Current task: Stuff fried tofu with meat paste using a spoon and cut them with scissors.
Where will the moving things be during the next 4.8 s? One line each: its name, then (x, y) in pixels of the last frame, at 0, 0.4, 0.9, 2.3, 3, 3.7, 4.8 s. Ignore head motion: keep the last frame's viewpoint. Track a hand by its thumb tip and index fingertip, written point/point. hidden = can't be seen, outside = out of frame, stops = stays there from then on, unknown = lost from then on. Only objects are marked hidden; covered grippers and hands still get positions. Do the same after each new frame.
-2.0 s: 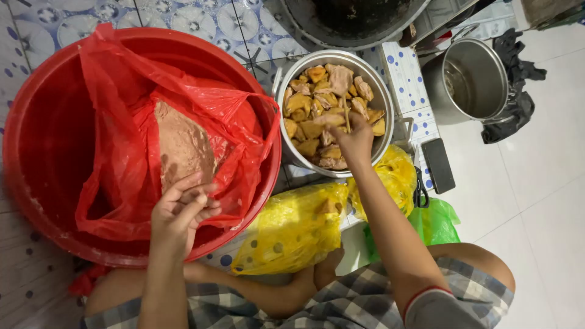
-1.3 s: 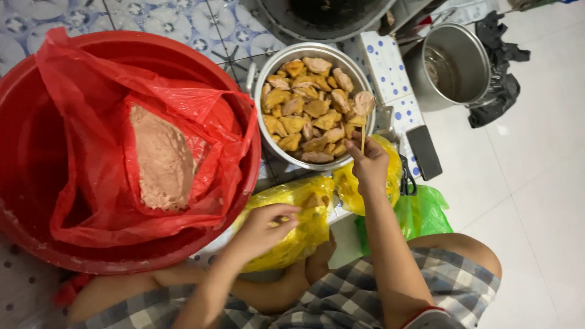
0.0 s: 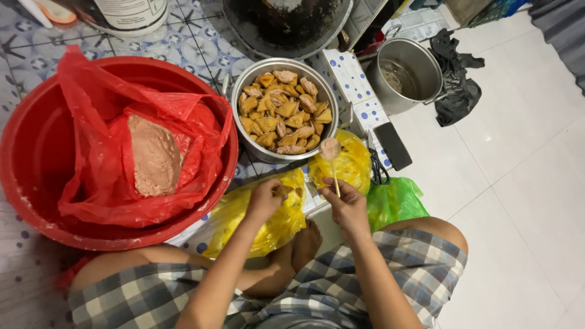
small spoon: (333, 163) (277, 178) (247, 169) hidden (160, 172) (148, 161) (201, 162)
stuffed fried tofu piece: (284, 191) (272, 204) (247, 193) (119, 175) (116, 174) (136, 178) (124, 170)
left hand: (286, 197)/(285, 187) (272, 219)/(271, 197) (247, 200)/(245, 188) (117, 184)/(111, 177) (114, 180)/(108, 175) (125, 175)/(128, 172) (116, 175)/(115, 174)
right hand: (322, 191)/(324, 180) (266, 212)/(275, 200) (248, 195)/(248, 192) (177, 156)/(181, 163) (179, 168)/(185, 174) (176, 175)/(164, 165) (229, 187)/(209, 171)

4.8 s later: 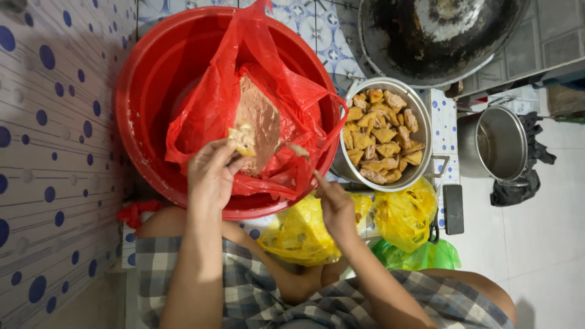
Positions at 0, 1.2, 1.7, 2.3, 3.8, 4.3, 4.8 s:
small spoon: (306, 160) (294, 162) (316, 158) (294, 165) (311, 165) (343, 157) (471, 133)
stuffed fried tofu piece: (242, 141) (270, 169) (276, 165) (280, 160) (274, 156) (297, 180) (260, 149)
left hand: (234, 143)/(232, 142) (267, 164)/(265, 151) (271, 164)/(271, 152) (275, 160)/(272, 154) (266, 151)/(267, 145) (296, 177)/(300, 167) (252, 146)/(258, 145)
right hand: (321, 195)/(314, 174) (320, 189)/(311, 175) (336, 188)/(331, 172) (314, 197)/(307, 179) (334, 195)/(328, 179) (359, 190)/(353, 171) (468, 167)/(467, 151)

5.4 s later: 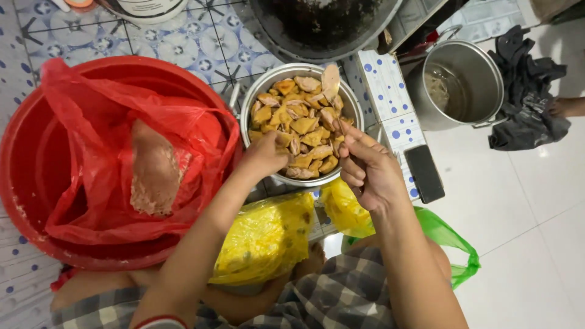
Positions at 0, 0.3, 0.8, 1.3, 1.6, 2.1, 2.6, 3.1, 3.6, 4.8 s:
small spoon: (332, 97) (347, 98) (376, 99) (171, 184) (175, 192) (180, 202) stops
small yellow plastic bag: (347, 207) (347, 207) (347, 207) (347, 207) (347, 207) (347, 207) (362, 191) (379, 211) (376, 224) (367, 217)
left hand: (291, 163)/(286, 143) (296, 152)/(291, 144) (240, 186)/(240, 176) (211, 285)/(218, 273) (184, 296)/(190, 284) (242, 265)/(249, 254) (357, 211)/(354, 204) (351, 261)/(348, 257) (350, 237)/(350, 220) (350, 203)/(347, 204)
right hand: (348, 139)/(338, 123) (360, 138)/(352, 120) (384, 142)/(375, 120) (213, 206)/(210, 210) (144, 206)/(143, 188) (364, 150)/(366, 152) (384, 203)/(387, 195) (421, 217)/(421, 213) (437, 254)/(428, 217) (409, 223)/(394, 221)

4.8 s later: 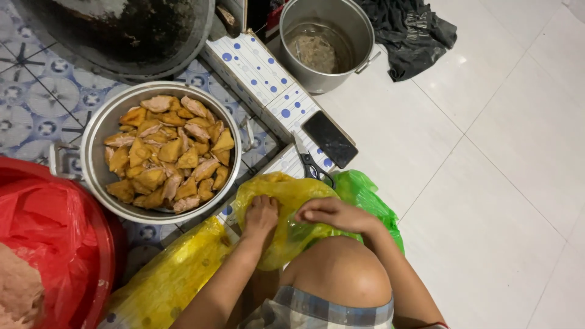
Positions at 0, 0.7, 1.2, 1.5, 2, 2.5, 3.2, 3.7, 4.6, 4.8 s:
black-handled scissors: (310, 164) (309, 159) (306, 155) (303, 156) (346, 190) (461, 282) outside outside outside outside
fried tofu piece: hidden (264, 203) (217, 254) (202, 278) (193, 282) outside outside outside outside outside
left hand: (271, 204)/(269, 205) (265, 215)/(264, 200) (213, 255)/(215, 239) (200, 280)/(200, 265) (192, 282)/(189, 269) outside/(160, 305) outside outside outside outside
right hand: (303, 216)/(293, 218) (320, 182)/(323, 177) (318, 176)/(320, 174) (325, 178)/(324, 174) (328, 194)/(323, 185) (414, 327)/(418, 303) outside outside outside outside

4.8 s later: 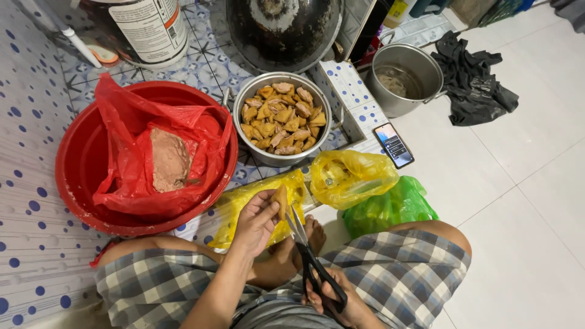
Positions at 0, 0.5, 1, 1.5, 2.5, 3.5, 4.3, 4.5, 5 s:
black-handled scissors: (308, 257) (312, 254) (310, 255) (314, 250) (400, 180) (385, 168) (381, 163) (388, 170) (335, 252)
fried tofu piece: (280, 200) (288, 212) (277, 210) (281, 211) (263, 210) stops
fried tofu piece: hidden hidden hidden hidden hidden hidden hidden (331, 164) (301, 187)
left hand: (278, 205)/(275, 194) (285, 215)/(284, 204) (272, 214)/(277, 200) (278, 215)/(282, 202) (323, 184)/(324, 181) (328, 169)/(327, 170) (333, 175)/(332, 175) (332, 170)/(330, 164) (294, 188)/(294, 179)
right hand: (325, 283)/(309, 289) (321, 276)/(314, 289) (331, 274)/(315, 291) (328, 262)/(318, 282) (371, 203)/(377, 196) (370, 190)/(371, 189) (367, 184)/(366, 186) (401, 196)/(386, 210) (353, 279)/(335, 284)

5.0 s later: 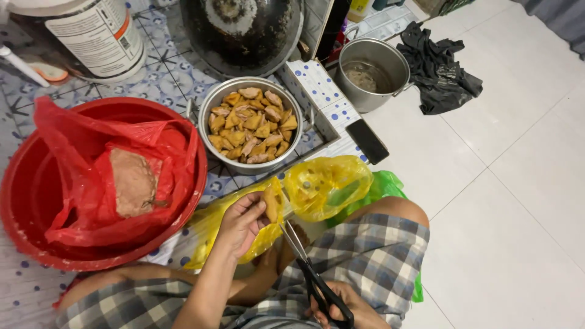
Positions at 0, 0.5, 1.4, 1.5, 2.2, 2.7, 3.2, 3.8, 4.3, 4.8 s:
black-handled scissors: (309, 272) (305, 301) (309, 284) (309, 280) (375, 201) (380, 180) (379, 171) (337, 221) (311, 284) (309, 293)
fried tofu piece: (271, 205) (272, 229) (286, 239) (286, 238) (260, 206) stops
fried tofu piece: hidden hidden hidden hidden hidden hidden hidden (284, 194) (278, 214) (283, 225)
left hand: (264, 205)/(265, 195) (267, 230)/(268, 215) (282, 238)/(285, 227) (281, 237)/(284, 226) (258, 209)/(255, 203) (302, 194)/(313, 191) (309, 173)/(309, 173) (277, 196)/(280, 189) (271, 216)/(270, 209) (277, 234)/(279, 221)
right hand: (329, 301)/(312, 305) (323, 326)/outside (319, 310)/(310, 319) (315, 304)/(312, 316) (387, 228)/(360, 226) (390, 203)/(361, 206) (389, 192)/(363, 199) (346, 249)/(333, 252) (319, 310)/(313, 316) (323, 322)/(313, 328)

